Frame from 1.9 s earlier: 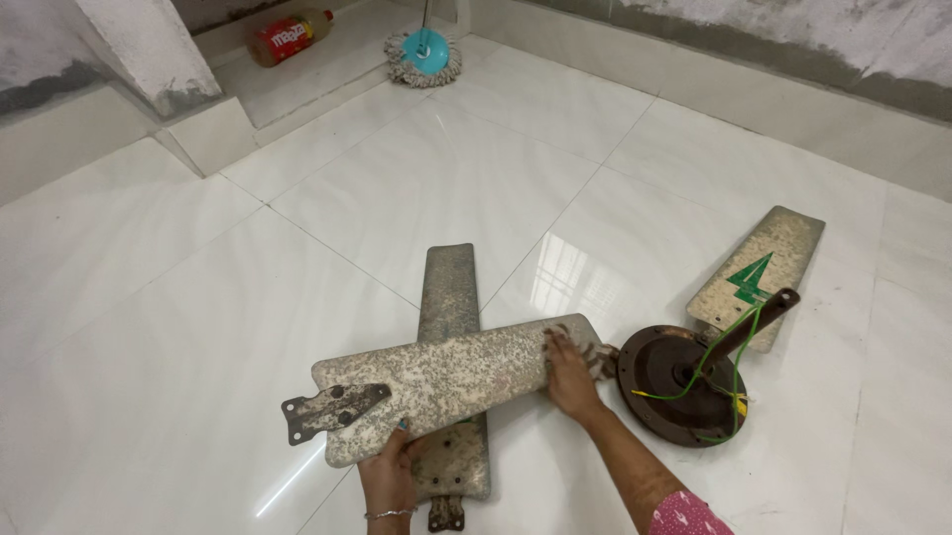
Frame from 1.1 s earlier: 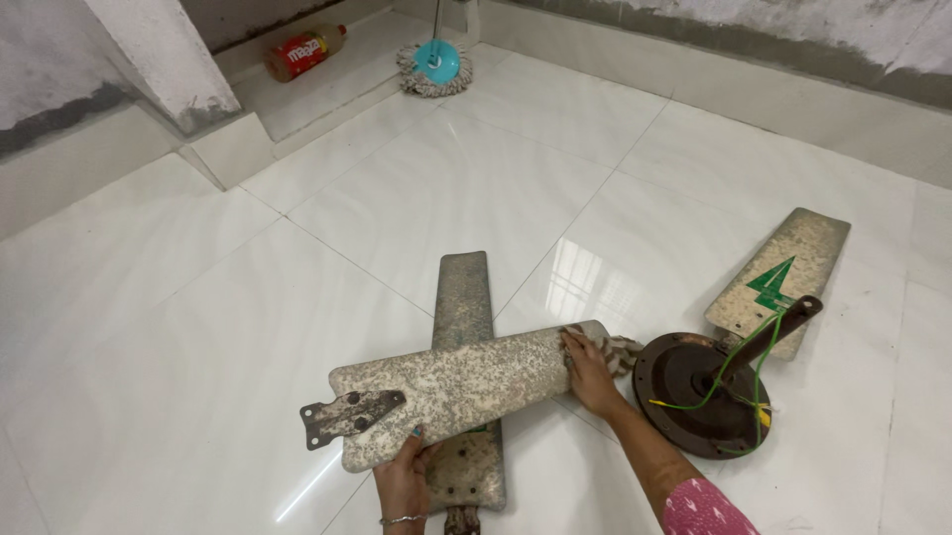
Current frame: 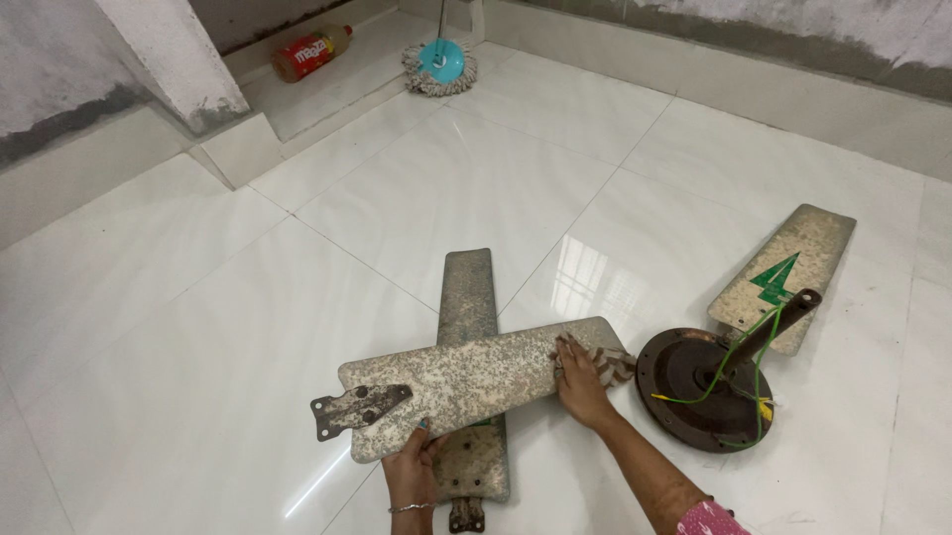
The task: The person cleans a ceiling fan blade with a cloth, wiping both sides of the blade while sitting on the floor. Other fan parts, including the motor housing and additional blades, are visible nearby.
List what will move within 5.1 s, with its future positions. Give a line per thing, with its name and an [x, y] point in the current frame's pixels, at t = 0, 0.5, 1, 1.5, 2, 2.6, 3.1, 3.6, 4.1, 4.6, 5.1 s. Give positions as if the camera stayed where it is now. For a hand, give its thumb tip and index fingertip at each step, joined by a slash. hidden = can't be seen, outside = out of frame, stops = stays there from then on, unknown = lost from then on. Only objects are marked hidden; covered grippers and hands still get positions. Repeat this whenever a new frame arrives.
brown patterned cloth: [599, 363] [508, 350] [572, 361] [545, 354] [569, 374] [602, 357] [534, 343] [571, 352] [572, 337] [558, 358] [541, 338]
right hand: [558, 373]/[559, 337] [485, 381]/[469, 347] [536, 383]/[528, 346] [512, 378]/[503, 345] [533, 395]/[523, 355] [562, 366]/[559, 333] [507, 367]/[493, 337] [537, 369]/[526, 332] [541, 351]/[531, 327] [527, 381]/[516, 345] [556, 366]/[532, 350]

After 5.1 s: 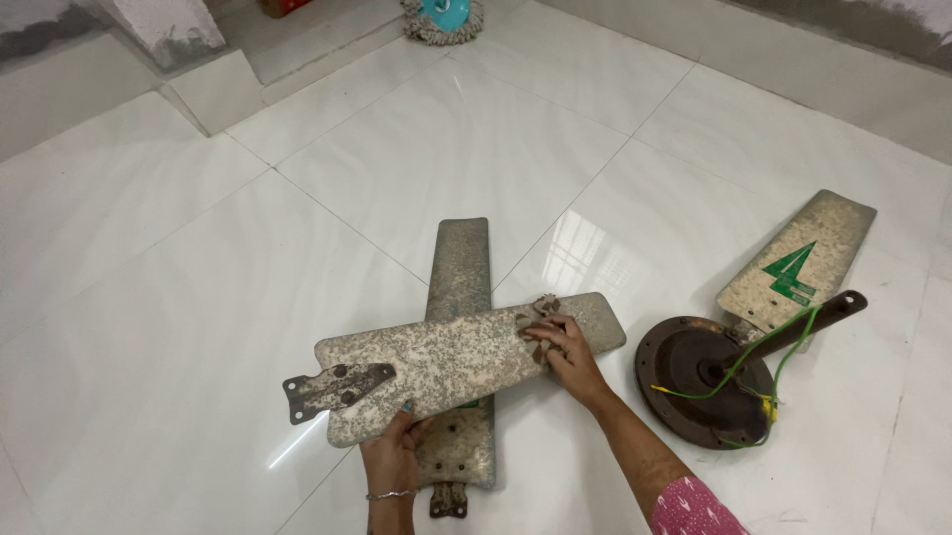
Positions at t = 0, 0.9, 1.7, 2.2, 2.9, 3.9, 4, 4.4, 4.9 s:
brown patterned cloth: [538, 320] [614, 311] [537, 331] [614, 313] [485, 324] [572, 339] [546, 342] [501, 326] [604, 301]
right hand: [552, 350]/[529, 332] [580, 318]/[588, 294] [528, 362]/[520, 323] [591, 324]/[603, 304] [486, 349]/[472, 321] [544, 350]/[559, 324] [518, 362]/[529, 333] [491, 359]/[487, 322] [583, 311]/[589, 290]

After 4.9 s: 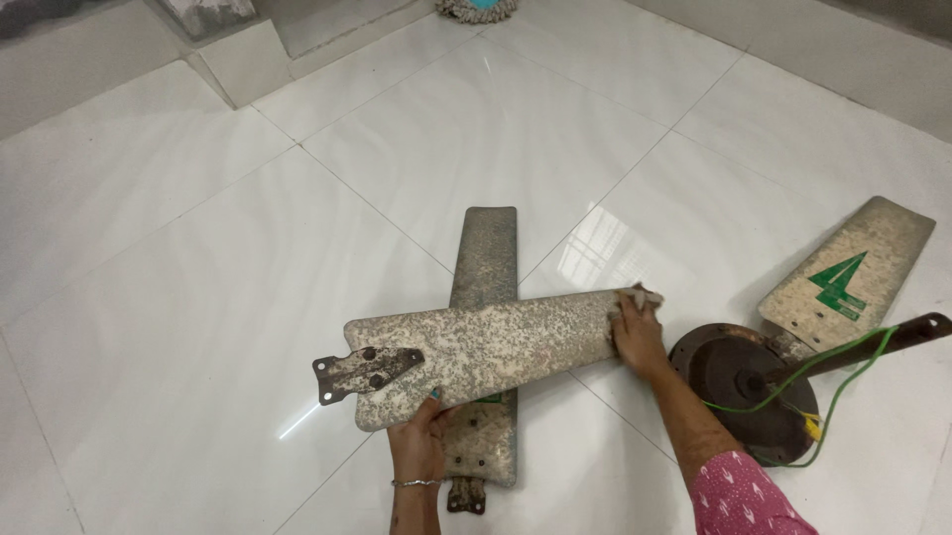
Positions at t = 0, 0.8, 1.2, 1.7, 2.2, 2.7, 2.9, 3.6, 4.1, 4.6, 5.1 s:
brown patterned cloth: [635, 303] [541, 330] [601, 302] [601, 299] [503, 325] [589, 311] [620, 302] [540, 344] [576, 302] [632, 291] [483, 316]
right hand: [612, 312]/[619, 291] [531, 369]/[527, 333] [588, 322]/[588, 295] [579, 316]/[582, 293] [501, 368]/[491, 328] [577, 336]/[577, 303] [598, 320]/[605, 292] [530, 385]/[532, 343] [561, 326]/[561, 296] [611, 304]/[616, 280] [478, 348]/[469, 313]

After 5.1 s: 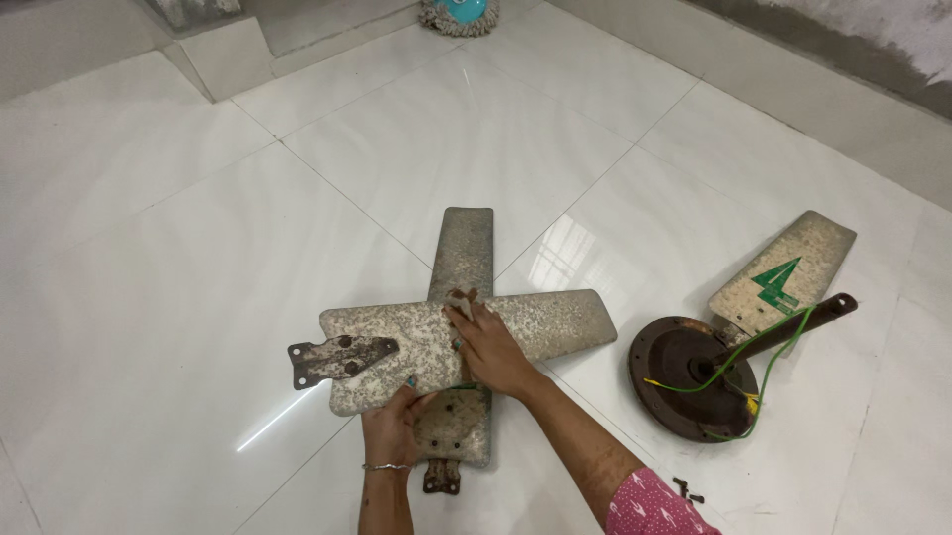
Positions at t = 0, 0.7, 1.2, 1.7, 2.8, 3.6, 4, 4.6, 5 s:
brown patterned cloth: [464, 309] [554, 299] [592, 308] [431, 319] [588, 297] [487, 331] [527, 303] [599, 301] [502, 321]
left hand: [413, 386]/[412, 370] [411, 388]/[400, 371] [311, 408]/[369, 353] [327, 386]/[374, 347] [315, 393]/[366, 352] [338, 386]/[375, 350] [342, 384]/[382, 354] [348, 387]/[371, 352] [336, 391]/[360, 355]
right hand: [459, 339]/[451, 306] [548, 317]/[544, 293] [570, 322]/[575, 300] [425, 362]/[418, 325] [569, 313]/[574, 291] [471, 367]/[475, 333] [512, 327]/[513, 299] [573, 316]/[586, 295] [488, 352]/[490, 320]

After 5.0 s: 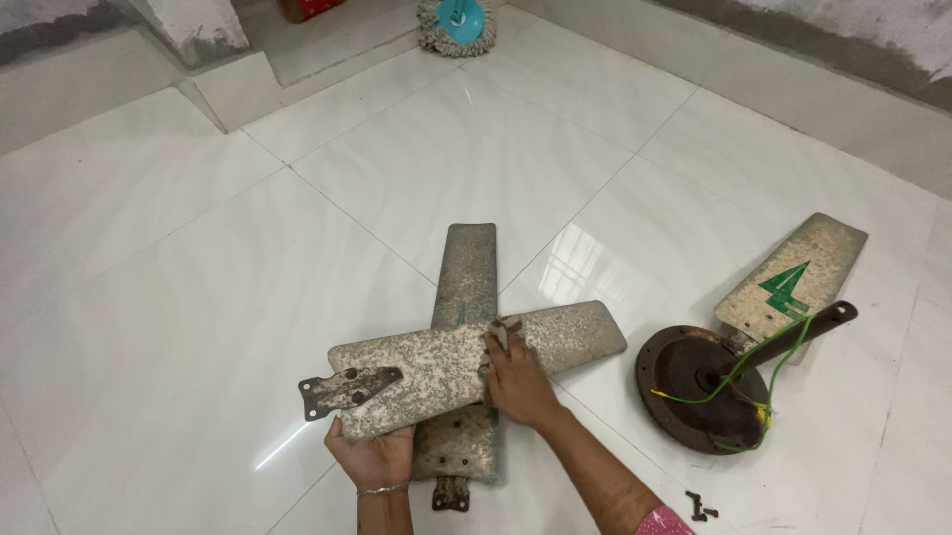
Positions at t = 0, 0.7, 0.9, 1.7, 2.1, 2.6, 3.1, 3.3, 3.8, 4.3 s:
brown patterned cloth: [504, 336] [601, 303] [594, 318] [613, 338] [509, 331] [575, 307] [563, 322] [485, 331] [550, 305] [526, 328]
right hand: [490, 368]/[493, 335] [579, 317]/[588, 297] [567, 331]/[579, 309] [587, 351]/[603, 324] [510, 362]/[503, 337] [560, 327]/[560, 301] [543, 352]/[551, 318] [481, 368]/[474, 336] [538, 326]/[538, 302] [517, 358]/[516, 323]

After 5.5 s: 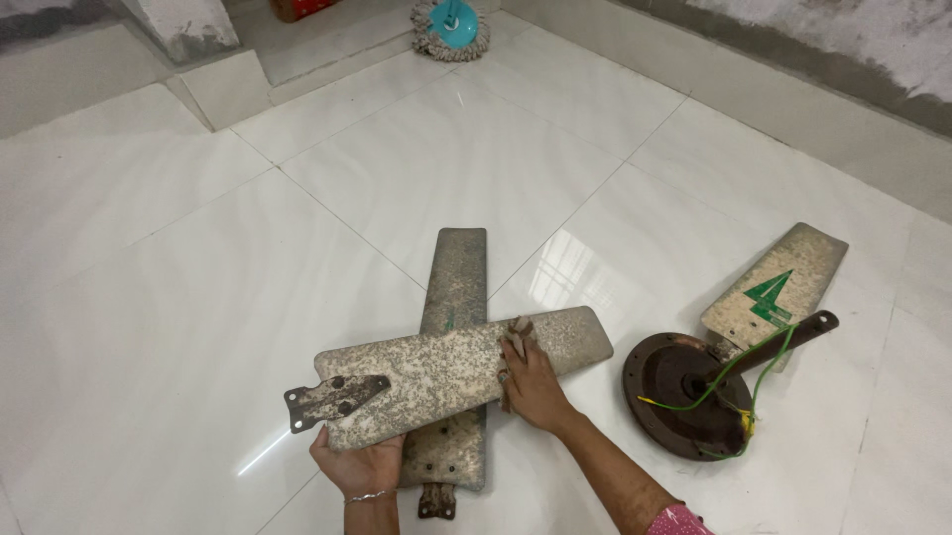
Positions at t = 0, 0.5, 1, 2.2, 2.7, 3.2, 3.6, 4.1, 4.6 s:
brown patterned cloth: [516, 336] [601, 319] [549, 359] [535, 328] [602, 313] [544, 342] [565, 314] [460, 354] [503, 324]
left hand: [325, 421]/[347, 380] [328, 416]/[351, 379] [329, 419]/[350, 378] [334, 417]/[352, 380] [337, 413]/[357, 378] [334, 420]/[354, 382] [337, 413]/[361, 378] [339, 411]/[363, 375] [339, 406]/[368, 368]
right hand: [507, 372]/[509, 336] [576, 335]/[586, 309] [528, 384]/[538, 352] [524, 356]/[521, 330] [579, 327]/[585, 305] [543, 374]/[534, 342] [549, 335]/[551, 309] [460, 389]/[444, 355] [493, 344]/[491, 318]

